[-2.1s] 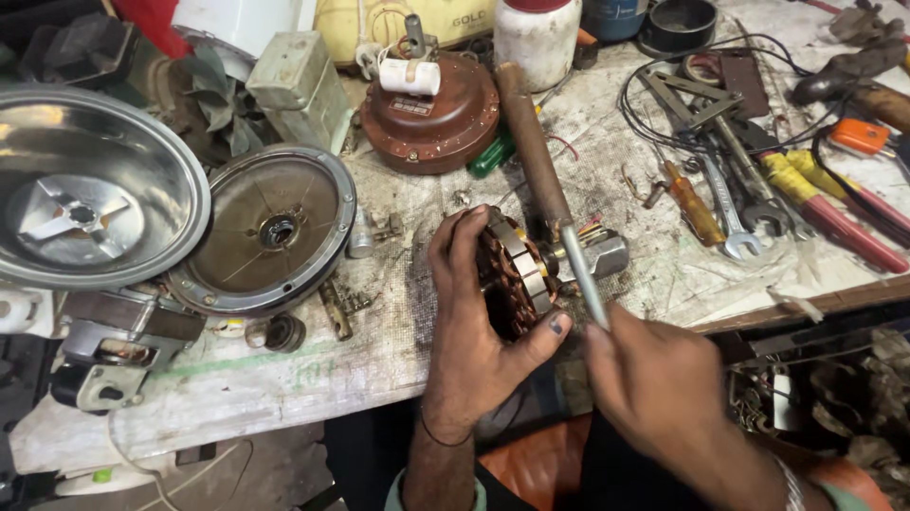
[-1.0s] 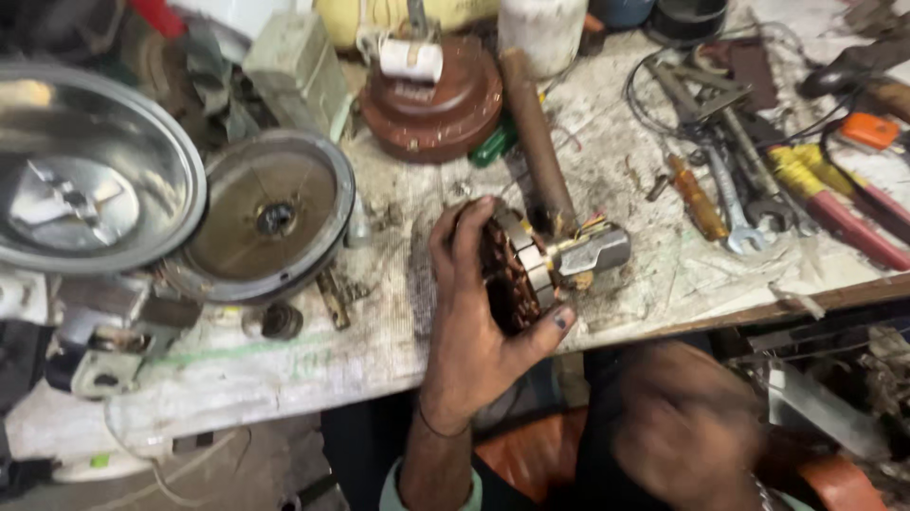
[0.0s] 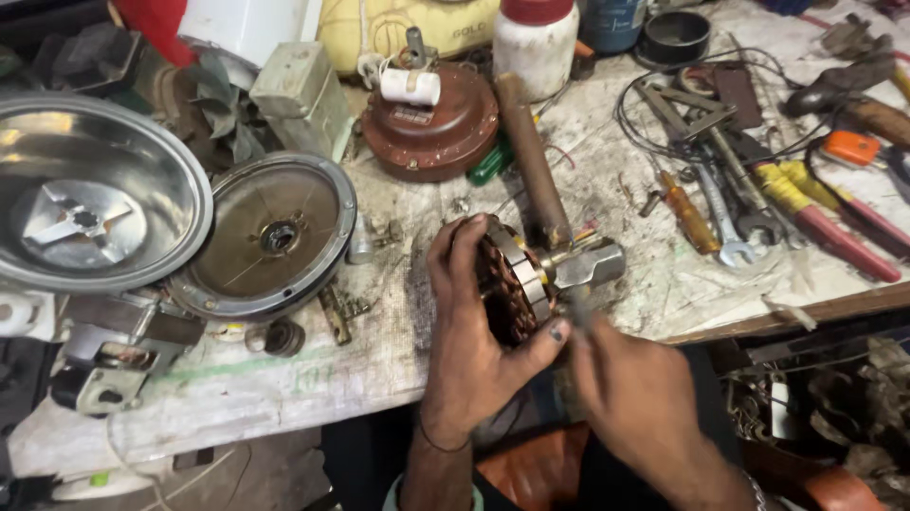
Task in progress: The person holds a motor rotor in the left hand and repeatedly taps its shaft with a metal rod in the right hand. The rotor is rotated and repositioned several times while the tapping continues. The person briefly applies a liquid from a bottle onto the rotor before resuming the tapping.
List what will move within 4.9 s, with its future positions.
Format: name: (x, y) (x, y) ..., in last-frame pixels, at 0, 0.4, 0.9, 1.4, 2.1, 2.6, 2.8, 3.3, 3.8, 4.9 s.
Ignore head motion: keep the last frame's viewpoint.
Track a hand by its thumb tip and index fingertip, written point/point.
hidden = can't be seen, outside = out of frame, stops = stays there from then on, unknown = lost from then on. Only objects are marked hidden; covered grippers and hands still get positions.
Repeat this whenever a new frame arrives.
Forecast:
copper-wound motor rotor with shaft: (515, 281) (515, 281) (513, 280) (520, 280) (515, 285) (496, 280) (485, 277) (473, 288) (498, 283) (504, 279)
grey metal rod: (582, 312) (684, 377) (569, 298) (807, 439) (646, 321) (634, 315) (619, 281) (586, 315) (600, 325) hidden
left hand: (565, 326)/(475, 221) (567, 326)/(475, 220) (565, 327)/(473, 218) (569, 324)/(479, 219) (567, 341)/(473, 224) (552, 324)/(449, 226) (546, 324)/(435, 227) (514, 326)/(427, 228) (548, 326)/(448, 226) (553, 326)/(456, 222)
right hand: (599, 364)/(602, 343) (625, 364)/(623, 346) (588, 357)/(598, 350) (621, 359)/(620, 351) (637, 370)/(625, 372) (620, 364)/(615, 368) (615, 341)/(611, 342) (590, 369)/(589, 344) (609, 386)/(607, 387) (621, 405)/(622, 406)

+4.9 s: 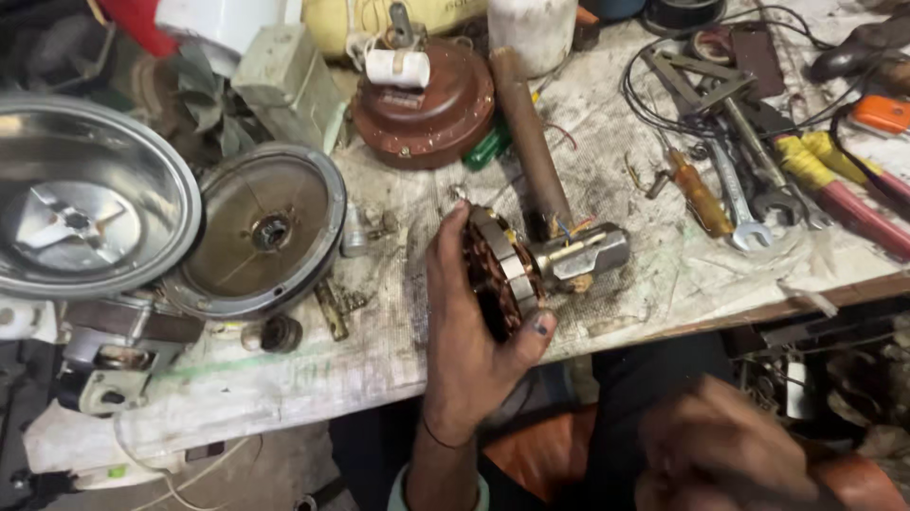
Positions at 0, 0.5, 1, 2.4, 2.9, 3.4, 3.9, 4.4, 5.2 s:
grey metal rod: hidden (566, 296) hidden (657, 376) (566, 286) (776, 471) (608, 301) (581, 309) (777, 384)
right hand: (628, 393)/(629, 394) (587, 361)/(595, 347) (582, 357)/(591, 330) (623, 385)/(619, 367) (595, 352)/(605, 345) (599, 374)/(603, 368) (609, 366)/(610, 357) (604, 365)/(620, 381) (636, 368)/(626, 371)

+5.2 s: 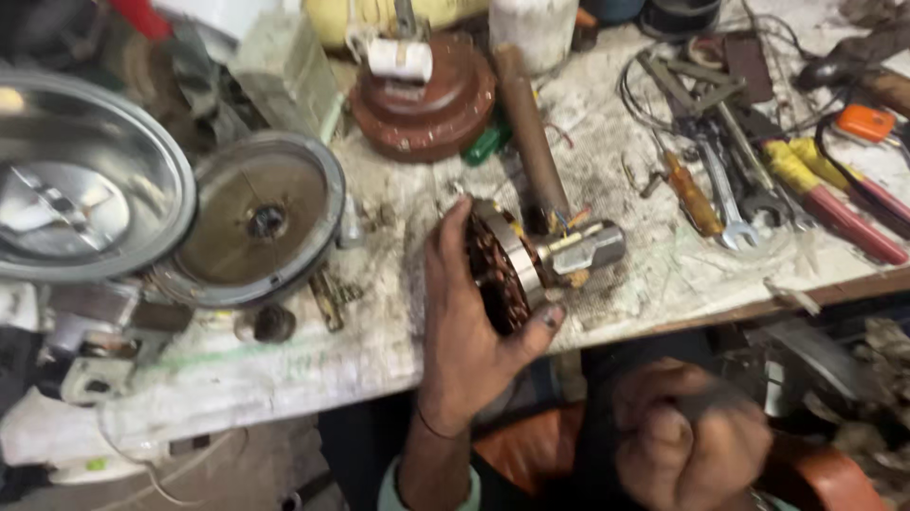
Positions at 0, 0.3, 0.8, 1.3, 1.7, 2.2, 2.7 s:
grey metal rod: (761, 380) (646, 293) (641, 309) (549, 280) (620, 307) (560, 278) (788, 479)
left hand: (563, 312)/(459, 203) (546, 339)/(452, 199) (545, 319)/(455, 205) (542, 316)/(448, 209) (551, 310)/(453, 204) (557, 314)/(461, 204) (557, 318)/(463, 206)
right hand: (627, 365)/(617, 367) (626, 350)/(613, 371) (615, 358)/(607, 371) (581, 355)/(588, 340) (604, 377)/(613, 367) (600, 360)/(607, 367) (629, 377)/(619, 379)

